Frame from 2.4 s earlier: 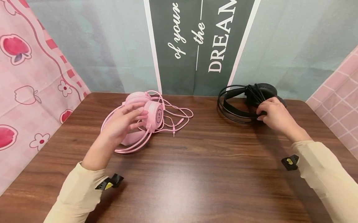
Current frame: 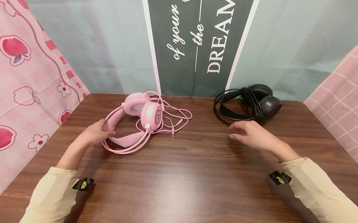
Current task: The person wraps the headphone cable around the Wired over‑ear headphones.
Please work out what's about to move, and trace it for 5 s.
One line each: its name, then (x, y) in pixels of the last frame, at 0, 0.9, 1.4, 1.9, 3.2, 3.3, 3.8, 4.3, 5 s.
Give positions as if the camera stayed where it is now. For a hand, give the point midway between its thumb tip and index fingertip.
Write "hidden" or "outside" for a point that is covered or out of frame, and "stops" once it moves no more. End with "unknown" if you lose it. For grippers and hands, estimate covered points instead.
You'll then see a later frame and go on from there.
pink wired over-ear headphones: (134, 122) (154, 122) (174, 125) (188, 130) (197, 134) stops
left hand: (111, 128) (134, 130) (152, 132) (165, 135) (170, 126) (168, 127) (171, 141) (174, 134) (172, 133)
right hand: (234, 133) (220, 129) (217, 123) (224, 115) (238, 120) (238, 120) (240, 126) (235, 133) (233, 133)

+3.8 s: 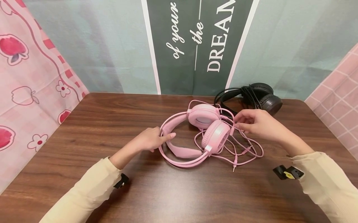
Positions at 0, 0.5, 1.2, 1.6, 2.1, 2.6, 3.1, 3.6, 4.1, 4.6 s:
left hand: (171, 140) (173, 133) (172, 133) (170, 130) (173, 127) (174, 130) (171, 127) (169, 125) (167, 132) (167, 132)
right hand: (240, 126) (235, 133) (232, 133) (233, 133) (233, 132) (234, 131) (234, 132) (236, 132) (235, 131) (233, 130)

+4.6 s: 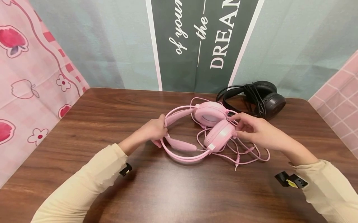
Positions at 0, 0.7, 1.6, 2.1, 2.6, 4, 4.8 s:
right hand: (236, 128) (238, 128) (241, 128) (244, 127) (248, 125) stops

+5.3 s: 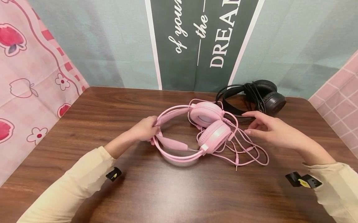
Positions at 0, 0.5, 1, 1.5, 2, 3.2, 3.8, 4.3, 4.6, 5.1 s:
pink wired over-ear headphones: (194, 131) (190, 116) (183, 114) (177, 110) (168, 107) (161, 104) (160, 103) (160, 108) (161, 109) (164, 105)
left hand: (161, 129) (156, 118) (149, 114) (142, 113) (134, 111) (129, 113) (129, 114) (128, 116) (128, 114) (131, 113)
right hand: (249, 125) (254, 124) (254, 126) (251, 135) (264, 128) (265, 124) (261, 123) (259, 126) (254, 129) (244, 136)

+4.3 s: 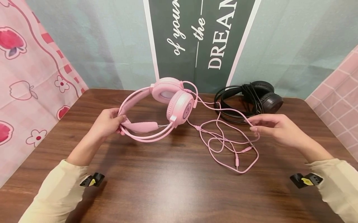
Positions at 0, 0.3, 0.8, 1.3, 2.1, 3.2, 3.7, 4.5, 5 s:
pink wired over-ear headphones: (159, 108) (160, 110) (162, 105) (158, 101) (156, 100) (153, 95) (157, 96) (170, 112) (164, 112)
left hand: (127, 117) (127, 115) (130, 114) (130, 117) (131, 118) (130, 117) (135, 118) (137, 118) (132, 117)
right hand: (256, 126) (252, 129) (241, 136) (247, 127) (244, 124) (249, 122) (244, 125) (246, 116) (256, 111)

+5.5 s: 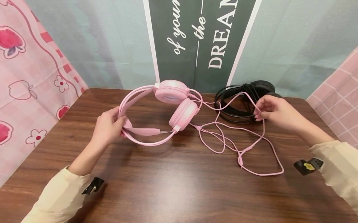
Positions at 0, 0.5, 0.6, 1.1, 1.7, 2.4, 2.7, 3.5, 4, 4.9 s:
pink wired over-ear headphones: (161, 111) (159, 111) (158, 110) (156, 110) (158, 108) (164, 112) (167, 116) (167, 118) (168, 119) (171, 121)
left hand: (126, 115) (125, 115) (125, 115) (123, 115) (125, 112) (128, 111) (131, 112) (132, 115) (131, 115) (138, 114)
right hand: (263, 112) (260, 115) (261, 112) (260, 112) (245, 125) (239, 122) (243, 110) (249, 113) (257, 111) (249, 105)

